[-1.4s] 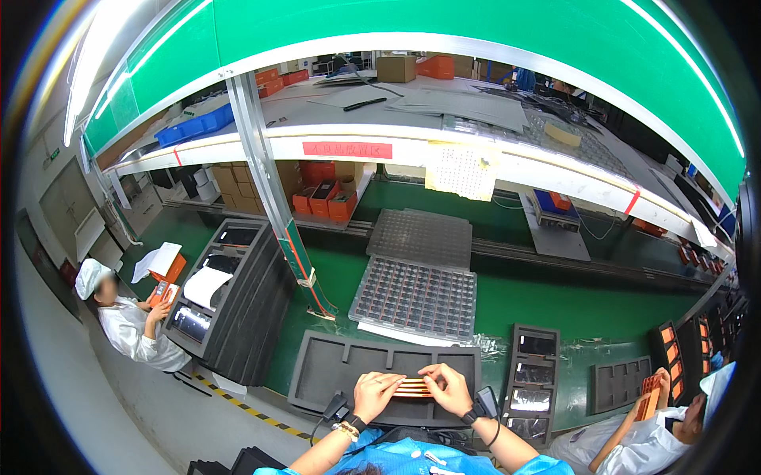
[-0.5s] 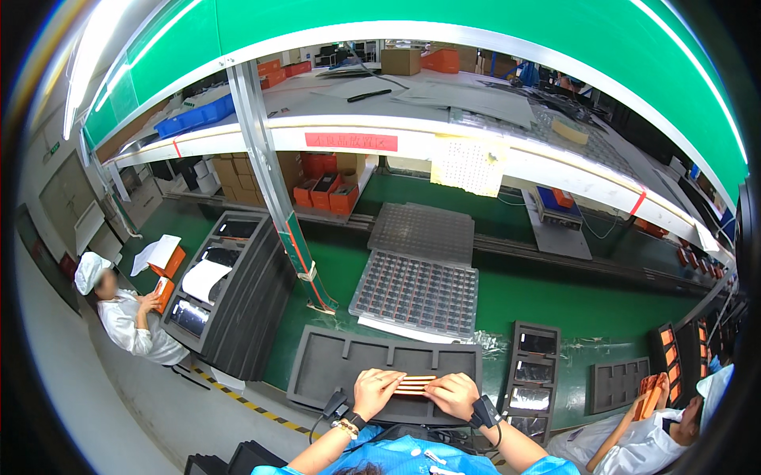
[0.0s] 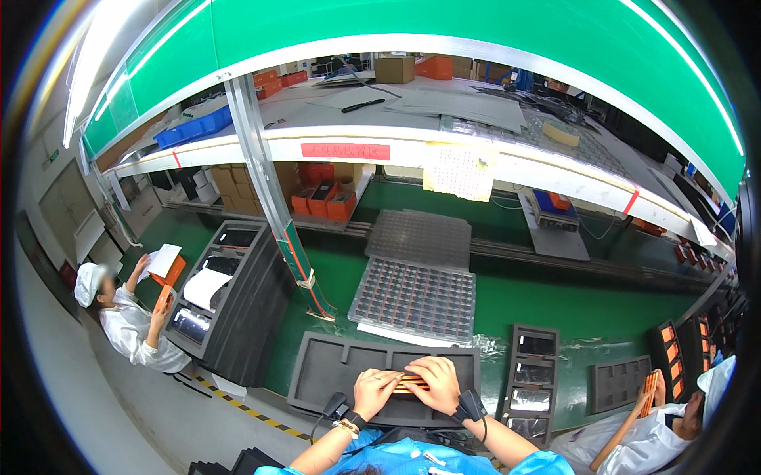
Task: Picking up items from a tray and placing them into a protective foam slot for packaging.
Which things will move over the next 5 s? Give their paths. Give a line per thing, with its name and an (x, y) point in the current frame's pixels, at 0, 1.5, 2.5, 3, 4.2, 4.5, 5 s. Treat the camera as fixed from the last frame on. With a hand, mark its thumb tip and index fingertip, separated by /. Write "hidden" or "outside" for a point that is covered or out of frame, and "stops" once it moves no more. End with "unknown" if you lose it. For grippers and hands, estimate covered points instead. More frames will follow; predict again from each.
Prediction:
stack of orange phones: (407, 385) (411, 386) (412, 385) (409, 380) (381, 379) (386, 380) (391, 379)
left hand: (398, 380)/(398, 375) (398, 382)/(399, 377) (405, 396)/(399, 375) (402, 396)/(392, 377) (360, 372)/(352, 377) (319, 365)/(321, 370) (319, 363)/(315, 358)
right hand: (409, 384)/(411, 375) (429, 398)/(430, 396) (425, 405)/(429, 394) (442, 387)/(446, 373) (405, 384)/(410, 365) (434, 380)/(437, 365) (443, 386)/(460, 360)

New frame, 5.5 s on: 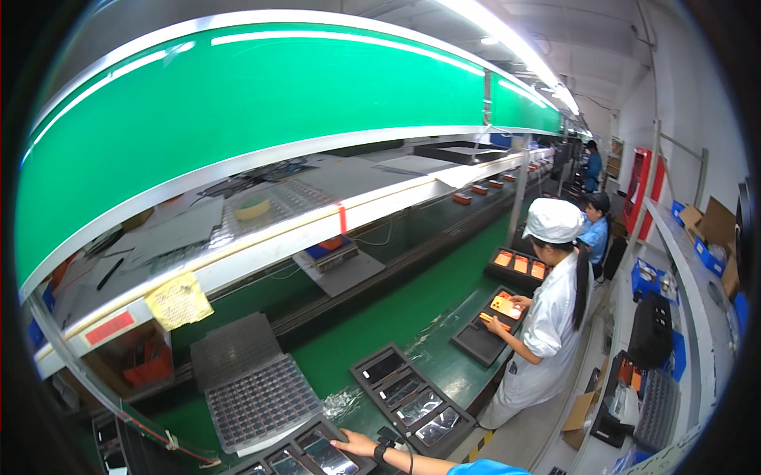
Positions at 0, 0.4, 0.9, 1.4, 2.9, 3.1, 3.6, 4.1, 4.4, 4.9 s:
stack of orange phones: (307, 460) (323, 449) (383, 430) (406, 387) (400, 394) stops
black foam tray: (302, 463) (302, 453) (389, 430) (408, 387) (400, 394) stops
stack of orange phones: hidden hidden outside outside outside outside outside outside (300, 471) (304, 469)
left hand: outside outside (305, 439)/(298, 427) (277, 458)/(290, 453) outside outside outside outside (301, 470)/outside (310, 465)/(291, 467)
right hand: (330, 442)/(340, 428) (351, 424)/(350, 425) (469, 434)/(458, 436) (454, 416)/(446, 414) (341, 449)/(337, 429) (349, 446)/(340, 431) (354, 444)/(347, 425) unknown

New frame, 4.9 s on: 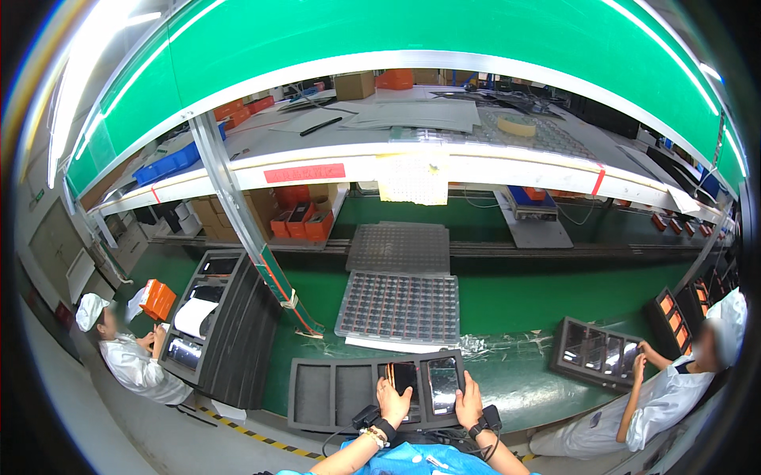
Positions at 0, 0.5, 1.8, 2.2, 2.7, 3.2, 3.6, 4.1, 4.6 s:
stack of orange phones: (403, 389) (407, 388) (428, 386) (390, 399) (390, 400) (390, 403) (389, 403) (382, 407) (401, 396)
left hand: (408, 388)/(390, 380) (413, 394)/(404, 401) (434, 394)/(423, 400) (382, 415)/(373, 403) (388, 417)/(373, 381) (387, 414)/(366, 400) (387, 414)/(363, 401) (376, 420)/(357, 405) (366, 418)/(362, 410)
right hand: (459, 394)/(468, 372) (460, 392)/(469, 371) (460, 391)/(467, 377) (462, 390)/(467, 377) (459, 384)/(467, 363) (411, 405)/(418, 381) (414, 410)/(418, 391) (417, 469)/(412, 473) (407, 450)/(404, 452)

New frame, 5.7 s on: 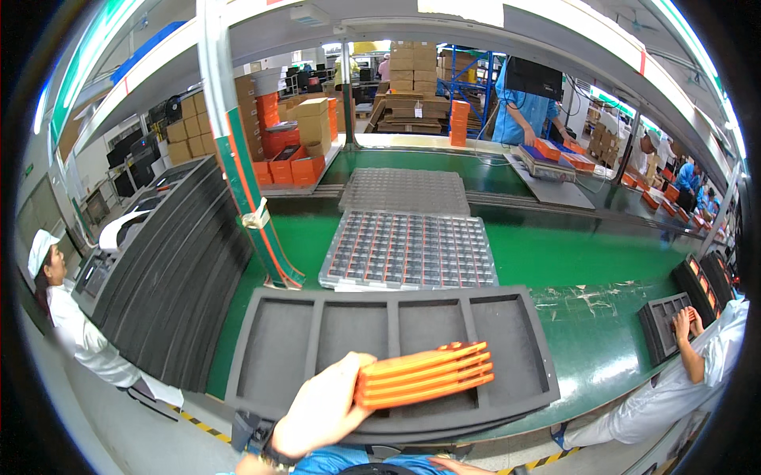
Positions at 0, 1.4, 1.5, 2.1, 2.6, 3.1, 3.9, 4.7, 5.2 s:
stack of orange phones: (422, 376) (390, 373) (391, 375) hidden hidden hidden hidden hidden (433, 372)
left hand: (375, 401)/(372, 364) (355, 412)/(334, 375) (356, 417)/(332, 380) (345, 422)/(338, 394) (340, 424)/(339, 396) (344, 423)/(341, 395) (344, 425)/(341, 395) (345, 424)/(342, 397) (351, 416)/(343, 386)
right hand: outside/(439, 474) (542, 268)/(536, 266) (533, 254)/(527, 254) (432, 252)/(427, 246) (428, 243)/(427, 242) (432, 244)/(427, 238) (429, 239)/(427, 234) stops

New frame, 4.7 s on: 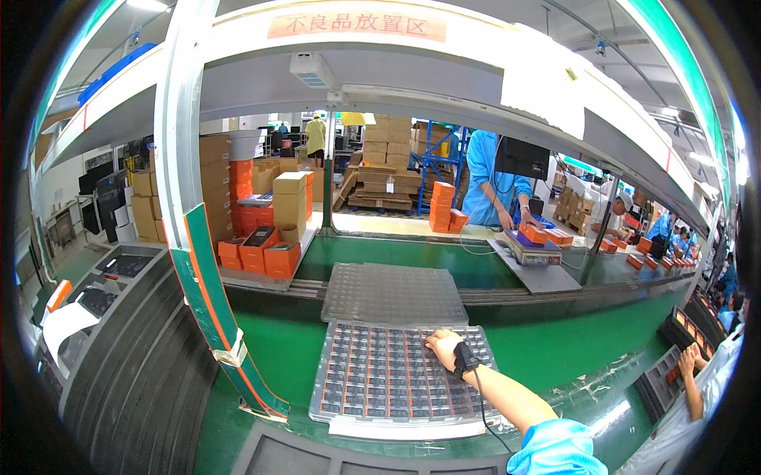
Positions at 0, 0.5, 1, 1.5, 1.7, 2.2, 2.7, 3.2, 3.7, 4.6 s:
small SIM card trays: (427, 343) (459, 374) (616, 403) (599, 470) outside outside outside outside outside outside
right hand: (429, 346)/(430, 343) (465, 381)/(459, 373) (617, 413)/(618, 408) outside/(601, 471) outside outside outside outside outside outside

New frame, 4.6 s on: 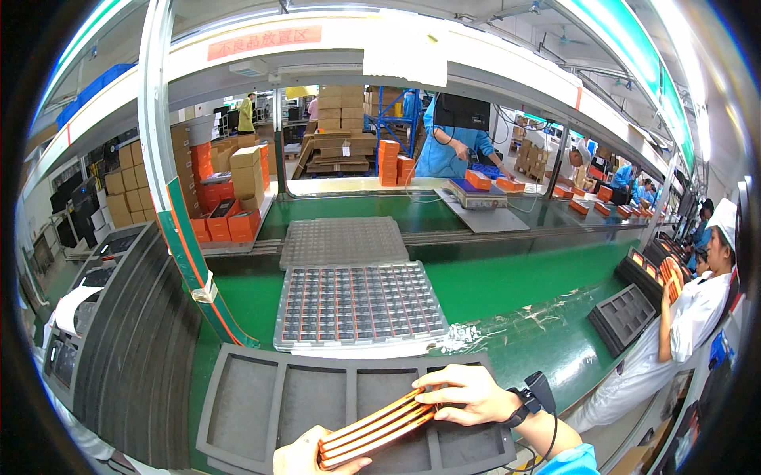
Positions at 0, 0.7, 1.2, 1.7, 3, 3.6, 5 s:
small SIM card trays: (422, 391) (421, 403) (444, 403) (446, 386) (431, 406) (440, 405) (444, 403)
right hand: (431, 414)/(422, 397) (436, 431)/(412, 400) (450, 407)/(447, 397) (452, 397)/(450, 386) (437, 410)/(431, 404) (465, 410)/(438, 410) (470, 415)/(432, 415)

